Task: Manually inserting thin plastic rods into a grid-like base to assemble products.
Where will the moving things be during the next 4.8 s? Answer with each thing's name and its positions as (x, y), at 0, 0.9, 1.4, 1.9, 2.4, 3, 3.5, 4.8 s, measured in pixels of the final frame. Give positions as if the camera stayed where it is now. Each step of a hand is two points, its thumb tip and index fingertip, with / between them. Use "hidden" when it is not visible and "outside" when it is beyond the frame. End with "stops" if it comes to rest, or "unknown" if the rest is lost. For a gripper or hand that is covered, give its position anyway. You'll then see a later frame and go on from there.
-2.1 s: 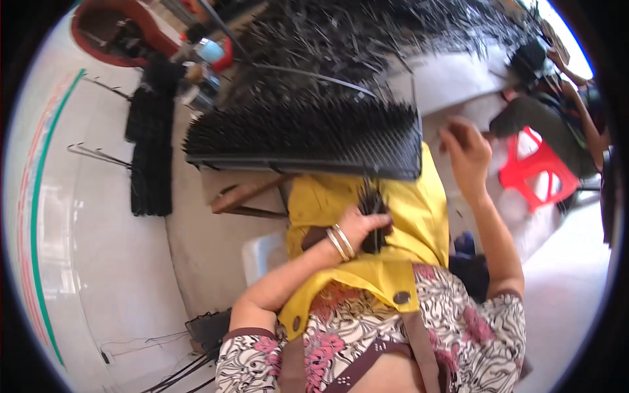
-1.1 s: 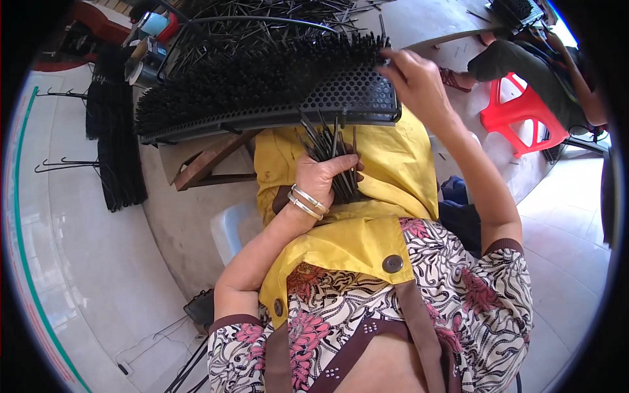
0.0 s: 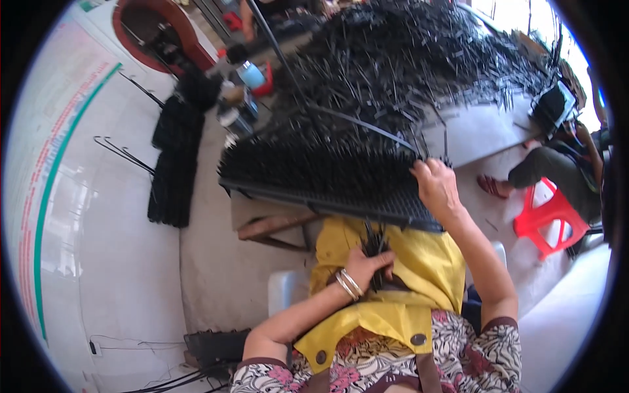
bundle of thin black plastic rods: (375, 255) (382, 258) (377, 261) (381, 268) (372, 255) (372, 245) (376, 248) (375, 252)
left hand: (393, 253)/(390, 257) (395, 250)/(397, 254) (386, 254)/(391, 254) (393, 272)/(395, 270) (387, 252)/(387, 248) (390, 241)/(387, 240) (394, 246)/(390, 243) (392, 250)/(389, 244)
right hand: (415, 171)/(419, 170) (398, 230)/(399, 231) (441, 196)/(441, 201) (437, 162)/(439, 160) (415, 151)/(422, 149) (420, 154)/(428, 153) (400, 163)/(409, 157) (401, 164)/(407, 163)

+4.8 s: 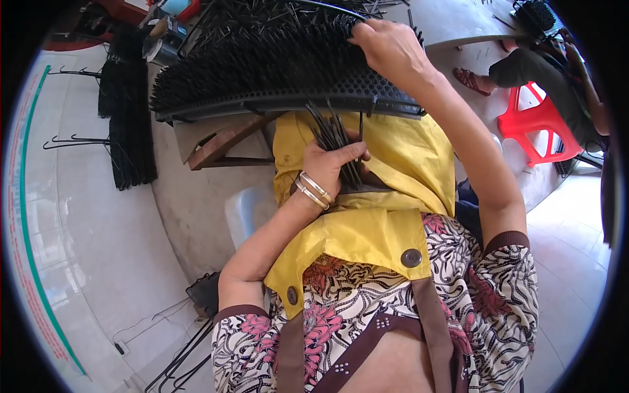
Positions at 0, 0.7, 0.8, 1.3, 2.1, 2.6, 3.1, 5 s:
bundle of thin black plastic rods: (339, 149) (347, 146) (349, 155) (353, 163) (352, 162) (350, 161) (346, 157) (335, 148)
thin black plastic rod: (361, 130) (375, 128) (373, 138) (383, 131) (390, 40) (364, 44) hidden hidden
left hand: (361, 144)/(356, 137) (369, 148)/(365, 139) (369, 154)/(366, 144) (364, 172)/(372, 165) (369, 165)/(369, 162) (364, 163)/(368, 160) (358, 158)/(363, 149) (354, 142)/(356, 139)
right hand: (354, 39)/(362, 37) (369, 107)/(372, 107) (370, 117)/(374, 119) (390, 93)/(391, 92) (398, 33)/(398, 29) (369, 39)/(370, 31) (354, 79)/(364, 68) (387, 70)/(390, 61)

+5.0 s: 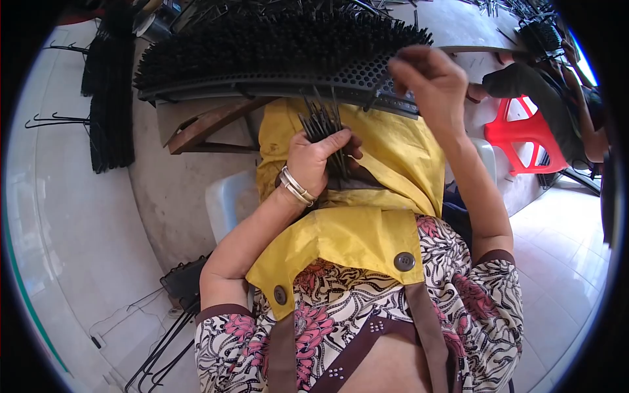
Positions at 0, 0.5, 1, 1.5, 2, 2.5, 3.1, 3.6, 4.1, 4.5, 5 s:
bundle of thin black plastic rods: (328, 140) (332, 140) (333, 142) (336, 144) (333, 143) (339, 147) (338, 153) (338, 154) (331, 150) (337, 153) (330, 151)
thin black plastic rod: hidden hidden hidden hidden hidden hidden hidden hidden (362, 135) (382, 38) hidden
left hand: (349, 134)/(351, 132) (354, 136)/(355, 135) (353, 140)/(354, 137) (356, 140)/(358, 139) (353, 136)/(356, 138) (361, 144)/(363, 143) (352, 152)/(357, 143) (354, 154)/(356, 143) (349, 144)/(351, 140) (350, 149)/(355, 138) (350, 150)/(347, 137)
right hand: (393, 65)/(396, 56) (360, 46)/(362, 36) (356, 42)/(366, 41) (354, 106)/(353, 92) (394, 34)/(404, 24) (360, 72)/(360, 60) (381, 35)/(388, 29) (346, 58)/(352, 44) (371, 104)/(370, 97) (391, 35)/(396, 25) (357, 110)/(356, 95)

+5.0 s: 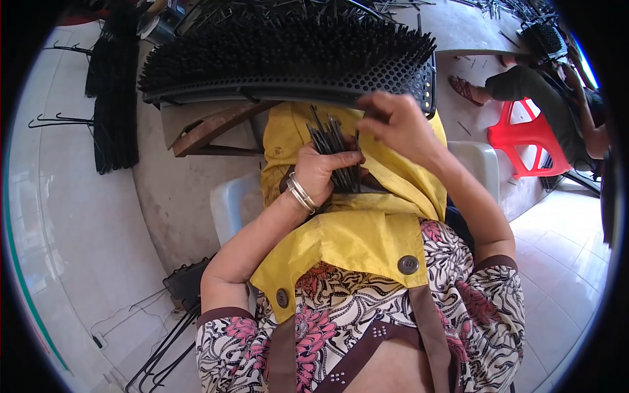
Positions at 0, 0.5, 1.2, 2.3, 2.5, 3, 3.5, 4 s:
left hand: (356, 154)/(353, 141) (354, 151)/(358, 139) (356, 154)/(353, 139) (357, 153)/(356, 144) (360, 156)/(359, 146) (358, 153)/(361, 148) stops
right hand: (363, 115)/(362, 100) (399, 45)/(402, 37) (355, 120)/(357, 106) (364, 77)/(362, 64) (358, 123)/(358, 114) (400, 50)/(398, 44) (358, 58)/(357, 49) (359, 65)/(340, 51)

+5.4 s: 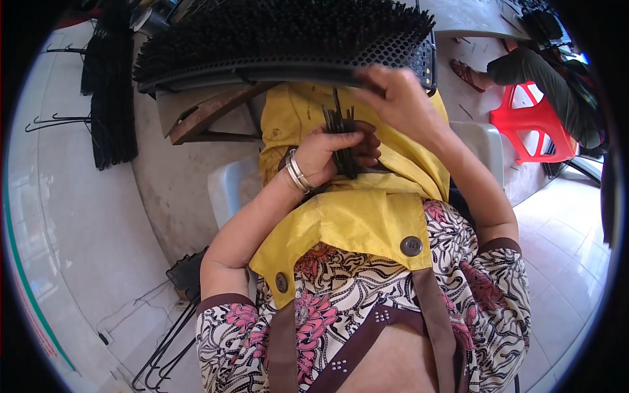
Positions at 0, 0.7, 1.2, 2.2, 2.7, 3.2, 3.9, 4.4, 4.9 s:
bundle of thin black plastic rods: (343, 141) (362, 135) (363, 117) (365, 120) (357, 122) (361, 124) (369, 123) stops
left hand: (358, 133)/(370, 131) (372, 124)/(378, 122) (375, 118)/(383, 109) (377, 110)/(384, 108) (367, 105)/(375, 108) (371, 109)/(379, 110) (382, 108)/(392, 110) (380, 106)/(389, 110) (380, 108)/(395, 115)
right hand: (358, 88)/(358, 77) (450, 28)/(448, 29) (411, 6)/(419, 8) (395, 39)/(402, 32) (420, 44)/(421, 36) (387, 24)/(384, 9) (388, 88)/(386, 78) (423, 14)/(432, 11) (407, 13)/(411, 6)

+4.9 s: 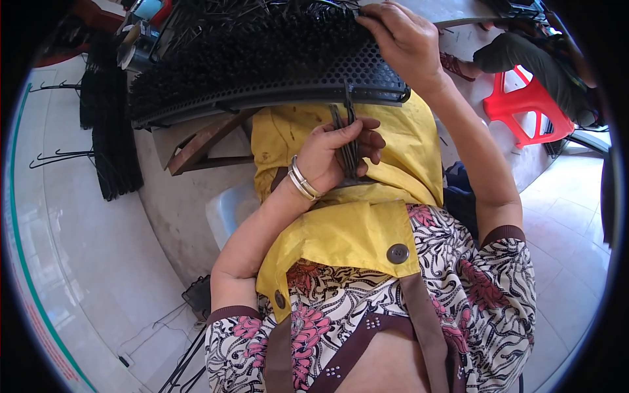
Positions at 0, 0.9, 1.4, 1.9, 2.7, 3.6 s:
bundle of thin black plastic rods: (347, 141) (350, 151) (351, 145) (353, 142) (358, 154) (338, 145)
thin black plastic rod: hidden hidden hidden hidden (370, 127) (409, 31)
left hand: (355, 121)/(373, 125) (367, 142)/(377, 138) (360, 138)/(370, 123) (358, 134)/(370, 128) (368, 139)/(376, 145) (347, 129)/(360, 132)
right hand: (366, 18)/(367, 11) (410, 23)/(409, 22) (389, 12)/(392, 9) (369, 26)/(375, 25) (377, 115)/(375, 110) (433, 17)/(432, 10)

